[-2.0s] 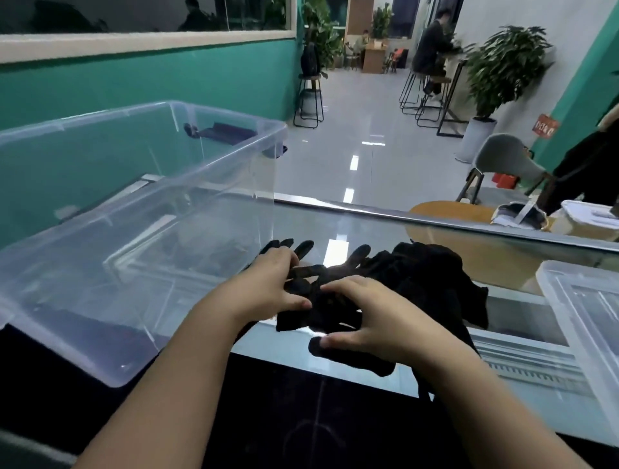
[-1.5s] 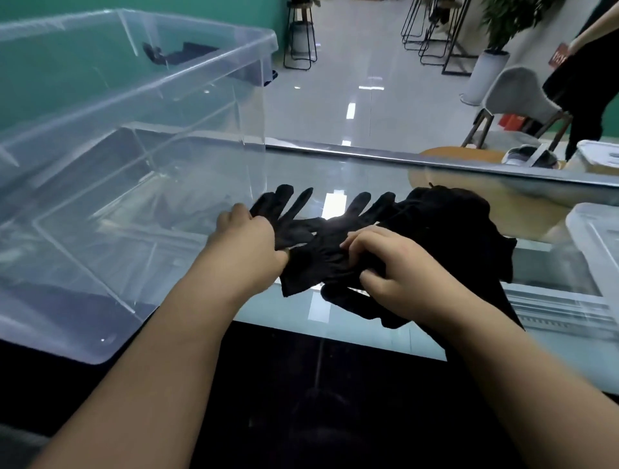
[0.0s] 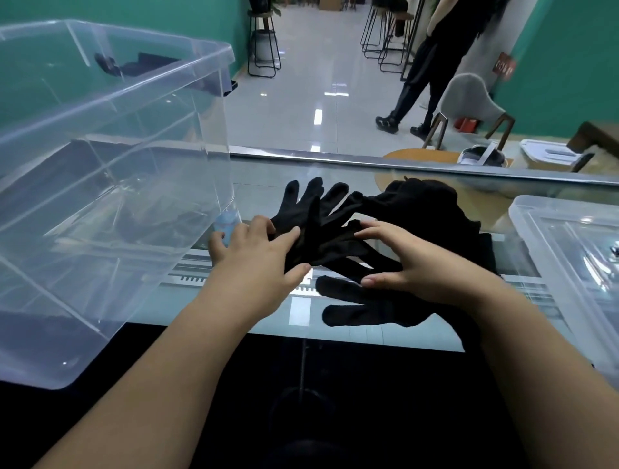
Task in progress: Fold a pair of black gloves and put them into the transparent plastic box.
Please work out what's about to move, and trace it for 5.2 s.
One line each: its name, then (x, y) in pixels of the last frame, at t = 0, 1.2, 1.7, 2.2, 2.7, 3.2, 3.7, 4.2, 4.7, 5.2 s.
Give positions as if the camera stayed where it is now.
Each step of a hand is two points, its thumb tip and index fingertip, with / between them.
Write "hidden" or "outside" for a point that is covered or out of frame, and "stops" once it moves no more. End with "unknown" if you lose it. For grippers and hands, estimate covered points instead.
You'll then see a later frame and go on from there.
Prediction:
black glove: (295, 218) (303, 244) (306, 245) (314, 235) (315, 240) (312, 244) (308, 248) (306, 254) (308, 251) (302, 245)
black glove: (314, 232) (312, 253) (313, 253) (321, 244) (319, 249) (323, 251) (320, 257) (316, 261) (320, 262) (313, 252)
left hand: (309, 255)/(300, 218) (274, 228)/(273, 234) (269, 221)/(259, 224) (277, 190)/(272, 193) (287, 212)/(266, 183) (313, 242)/(313, 220) (320, 247)/(325, 205) (288, 237)/(324, 230) (309, 338)/(337, 270) (319, 285)/(330, 271)
right hand: (359, 283)/(347, 233) (341, 235)/(359, 246) (343, 234)/(345, 238) (361, 216)/(363, 209) (339, 225)/(370, 203) (347, 235)/(363, 241) (339, 247)/(326, 233) (356, 261)/(324, 247) (343, 288)/(331, 258) (340, 309)/(325, 265)

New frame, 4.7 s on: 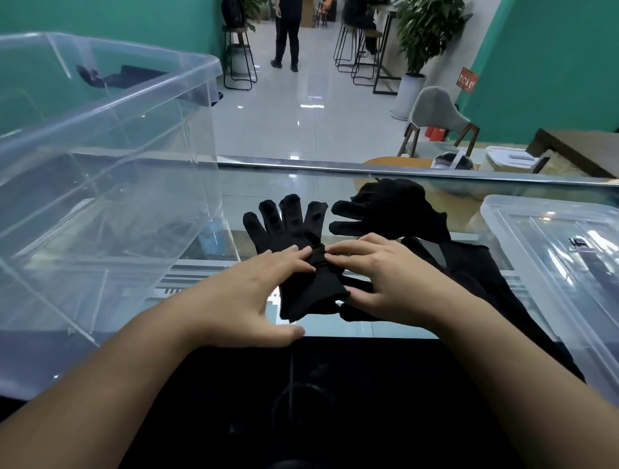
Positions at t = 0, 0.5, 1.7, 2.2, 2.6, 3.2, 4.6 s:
black glove: (311, 263) (304, 254) (297, 254) (300, 253) (300, 254) (309, 265) (295, 245)
left hand: (305, 334)/(329, 269) (312, 284)/(322, 271) (287, 246)/(265, 218) (288, 245)/(276, 224) (284, 248)/(281, 225) (295, 286)/(299, 251) (278, 242)/(257, 254)
right hand: (335, 285)/(321, 259) (333, 307)/(316, 265) (312, 248)/(310, 239) (315, 248)/(313, 252) (312, 265)/(311, 256) (331, 274)/(313, 259) (302, 234)/(330, 241)

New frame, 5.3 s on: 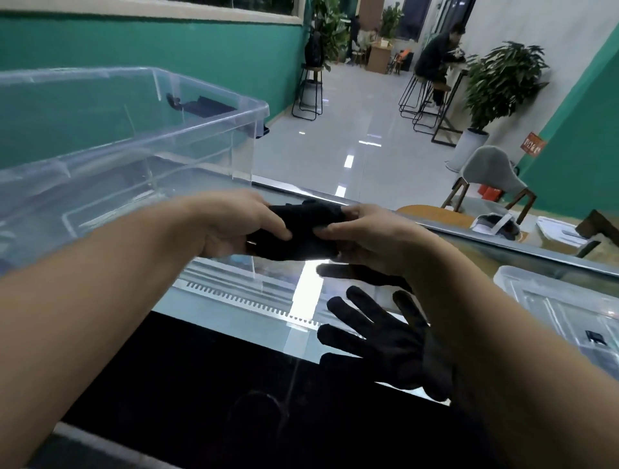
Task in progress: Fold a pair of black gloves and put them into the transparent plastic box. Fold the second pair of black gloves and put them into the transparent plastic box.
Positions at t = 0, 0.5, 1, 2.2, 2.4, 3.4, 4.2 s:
black glove: (298, 232) (208, 92) (138, 100) (195, 206) (197, 209) (189, 201) (189, 201)
black glove: (300, 232) (210, 92) (140, 103) (195, 209) (198, 211) (189, 201) (189, 201)
left hand: (285, 237)/(294, 235) (193, 100)/(224, 104) (123, 121)/(158, 121) (183, 197)/(190, 194) (185, 213)/(204, 204) (195, 111)/(164, 115) (358, 298)/(365, 295)
right hand: (313, 235)/(306, 229) (235, 111)/(220, 97) (156, 93)/(151, 92) (198, 191)/(208, 200) (199, 190)/(207, 199) (166, 91)/(157, 82) (385, 301)/(383, 278)

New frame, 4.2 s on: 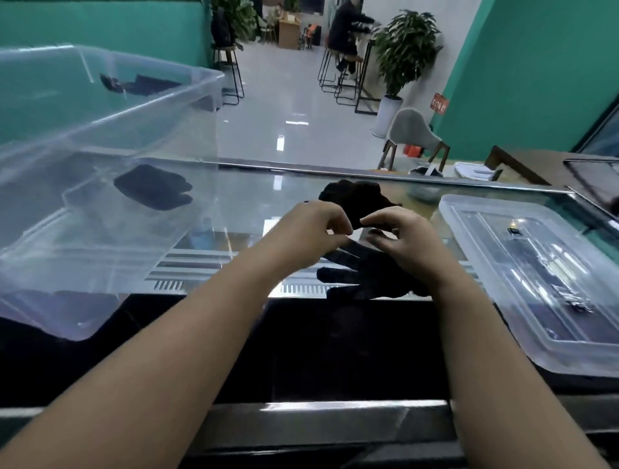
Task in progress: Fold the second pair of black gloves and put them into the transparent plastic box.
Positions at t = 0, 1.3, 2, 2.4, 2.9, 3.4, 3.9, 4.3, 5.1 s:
black glove: (372, 275) (312, 265) (296, 243) (287, 214) (309, 260) (306, 252) (303, 254) (300, 258) (306, 267)
black glove: (418, 282) (401, 269) (376, 234) (385, 199) (371, 199) (342, 224) (326, 242) (321, 250) (321, 269)
left hand: (347, 236)/(351, 233) (337, 300)/(311, 261) (306, 248)/(289, 257) (281, 212)/(289, 198) (306, 255)/(312, 259) (315, 258)/(329, 245) (306, 243)/(332, 254) (308, 235)/(336, 250) (296, 233)/(266, 255)
right hand: (366, 238)/(359, 220) (387, 247)/(397, 258) (390, 211)/(387, 217) (407, 195)/(393, 191) (386, 194)/(380, 198) (345, 226)/(338, 228) (335, 268)/(337, 266) (319, 280)/(324, 280) (341, 254)/(345, 265)

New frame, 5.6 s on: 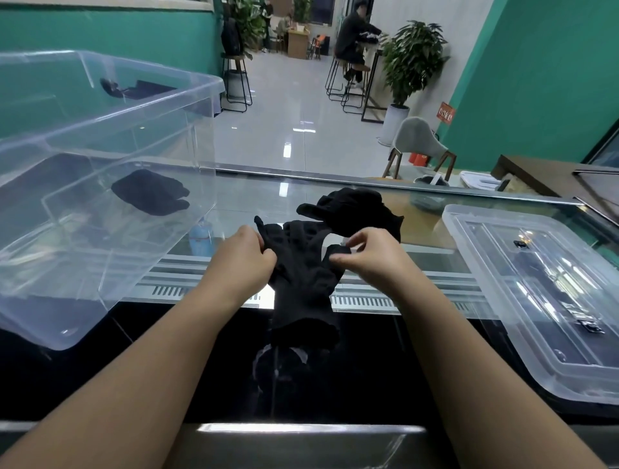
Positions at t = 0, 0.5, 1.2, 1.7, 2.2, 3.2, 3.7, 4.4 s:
black glove: (298, 276) (296, 282) (298, 281) (300, 267) (306, 287) (293, 270) (291, 264) (285, 265)
black glove: (306, 278) (302, 284) (304, 283) (314, 276) (312, 292) (300, 274) (295, 267) (289, 269)
left hand: (263, 249)/(257, 255) (259, 246)/(250, 254) (273, 240)/(271, 212) (319, 290)/(331, 257) (304, 269)/(306, 207) (298, 285)/(292, 285) (279, 250)/(275, 238) (289, 293)/(283, 248)
right hand: (328, 254)/(344, 256) (307, 238)/(313, 231) (328, 252)/(332, 234) (324, 264)/(334, 266) (319, 275)/(314, 265) (318, 280)/(318, 285) (303, 252)/(310, 271) (292, 278)/(287, 255)

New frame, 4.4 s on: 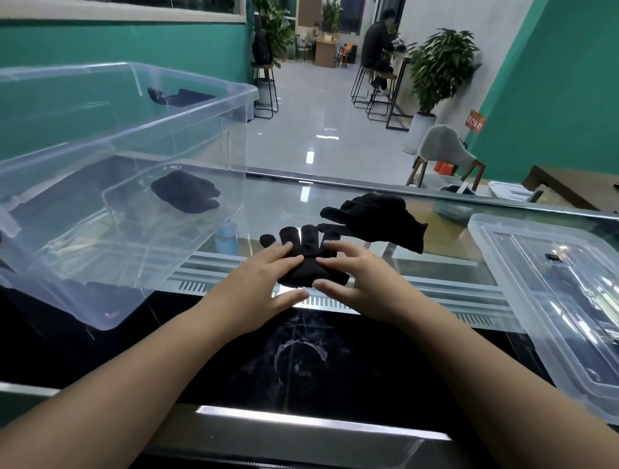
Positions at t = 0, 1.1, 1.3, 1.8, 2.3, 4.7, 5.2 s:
black glove: (308, 265) (322, 277) (323, 264) (315, 260) (311, 264) (162, 222) (135, 203)
black glove: (311, 269) (324, 280) (325, 265) (317, 261) (314, 265) (163, 223) (136, 204)
left hand: (311, 292)/(306, 249) (314, 304)/(311, 278) (308, 262)/(302, 269) (292, 246)/(296, 234) (311, 246)/(299, 265) (159, 183)/(172, 188) unknown
right hand: (314, 277)/(310, 256) (337, 294)/(324, 282) (341, 274)/(340, 273) (329, 252)/(327, 259) (328, 255)/(342, 258) unknown

